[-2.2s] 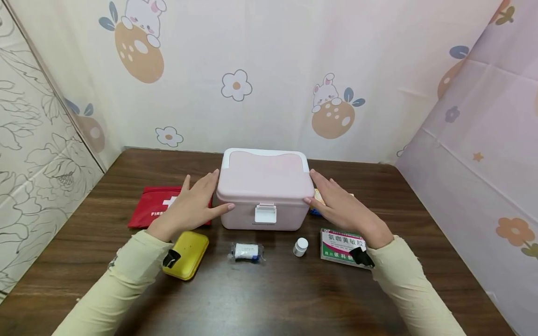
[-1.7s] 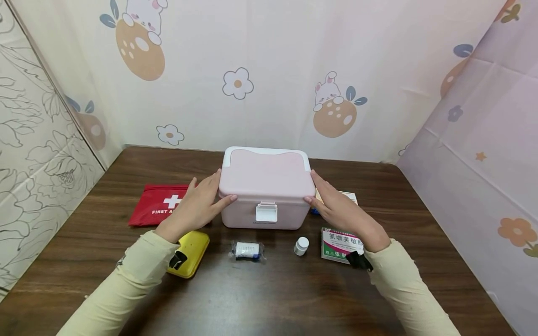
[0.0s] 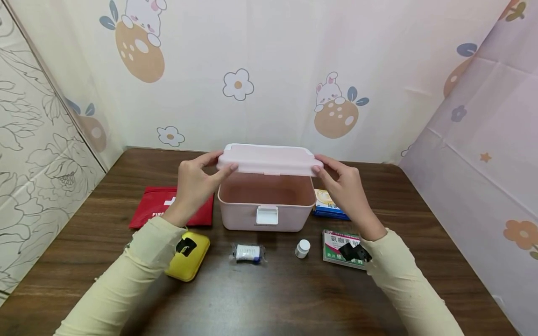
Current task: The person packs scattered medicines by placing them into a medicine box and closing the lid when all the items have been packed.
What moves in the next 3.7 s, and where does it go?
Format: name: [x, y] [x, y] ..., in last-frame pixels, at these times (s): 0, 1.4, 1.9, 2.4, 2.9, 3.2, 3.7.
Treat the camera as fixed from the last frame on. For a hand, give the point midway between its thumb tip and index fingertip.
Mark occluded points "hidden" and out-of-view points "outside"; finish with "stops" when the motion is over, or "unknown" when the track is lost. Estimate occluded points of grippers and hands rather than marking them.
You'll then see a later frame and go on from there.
pink medicine box lid: [270, 159] [271, 143] [272, 139] [272, 136] [272, 132] [272, 129] [273, 128]
left hand: [236, 158] [238, 135] [230, 132] [229, 126] [230, 127] [233, 131] [234, 135]
right hand: [322, 162] [329, 140] [329, 133] [333, 128] [332, 123] [330, 122] [323, 131]

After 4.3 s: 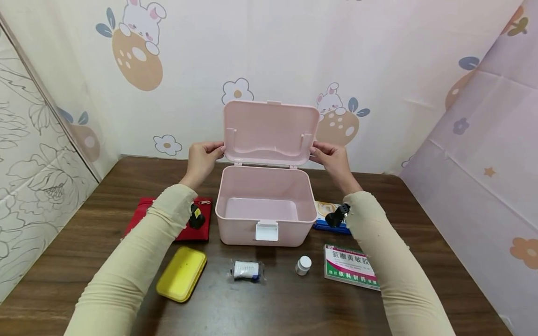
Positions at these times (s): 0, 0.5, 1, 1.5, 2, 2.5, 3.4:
pink medicine box lid: [270, 134] [269, 133] [268, 136] [266, 144] [265, 152] stops
left hand: [232, 145] [233, 147] [234, 147] [234, 151] [234, 155] [234, 158] [166, 188]
right hand: [319, 145] [316, 148] [314, 151] [313, 155] [311, 160] [312, 162] [321, 172]

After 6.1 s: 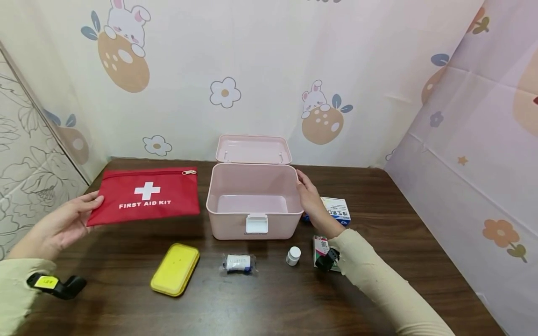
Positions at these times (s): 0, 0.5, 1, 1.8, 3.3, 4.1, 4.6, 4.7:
red first aid pouch: hidden hidden [192, 181] [230, 179] [255, 187] [259, 190] [259, 195] [258, 195]

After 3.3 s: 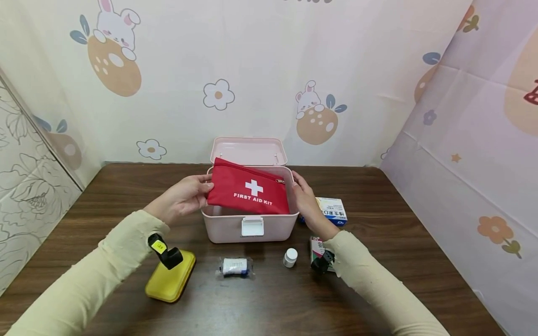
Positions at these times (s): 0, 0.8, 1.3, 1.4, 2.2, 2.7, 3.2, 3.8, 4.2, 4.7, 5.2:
red first aid pouch: [250, 189] [254, 191] [254, 197] [254, 197] [252, 200] [250, 204] stops
left hand: [223, 179] [231, 183] [238, 189] [238, 190] [237, 195] [235, 196] [238, 191] [239, 181] [212, 191] [189, 236] [187, 269]

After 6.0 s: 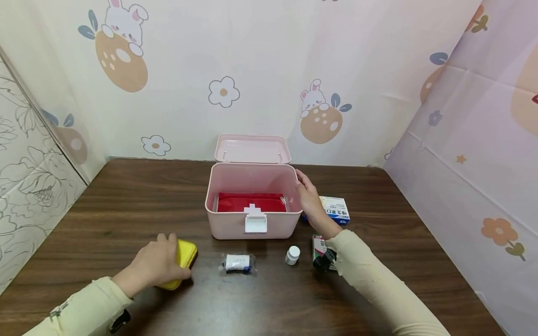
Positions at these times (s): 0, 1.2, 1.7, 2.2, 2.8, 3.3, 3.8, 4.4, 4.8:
yellow plastic case: [175, 264] [186, 211] [209, 193] [228, 183] [238, 185] [234, 189] [233, 194] stops
left hand: [187, 261] [194, 206] [216, 191] [240, 180] [254, 186] [250, 193] [249, 197] [248, 203] [249, 203]

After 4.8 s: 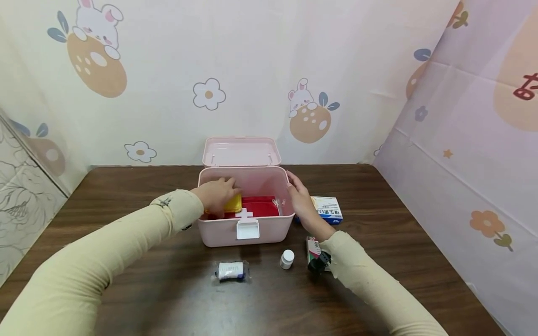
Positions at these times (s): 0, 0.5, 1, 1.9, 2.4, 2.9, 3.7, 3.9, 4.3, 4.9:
wrapped white bandage roll: [230, 271] [230, 271] [230, 271] [230, 272] [231, 271] [234, 271] [235, 228] [233, 216] [225, 196] [222, 187]
left hand: [240, 208] [240, 206] [247, 187] [241, 269] [239, 273] [241, 274] [242, 229] [239, 216] [232, 196] [232, 190]

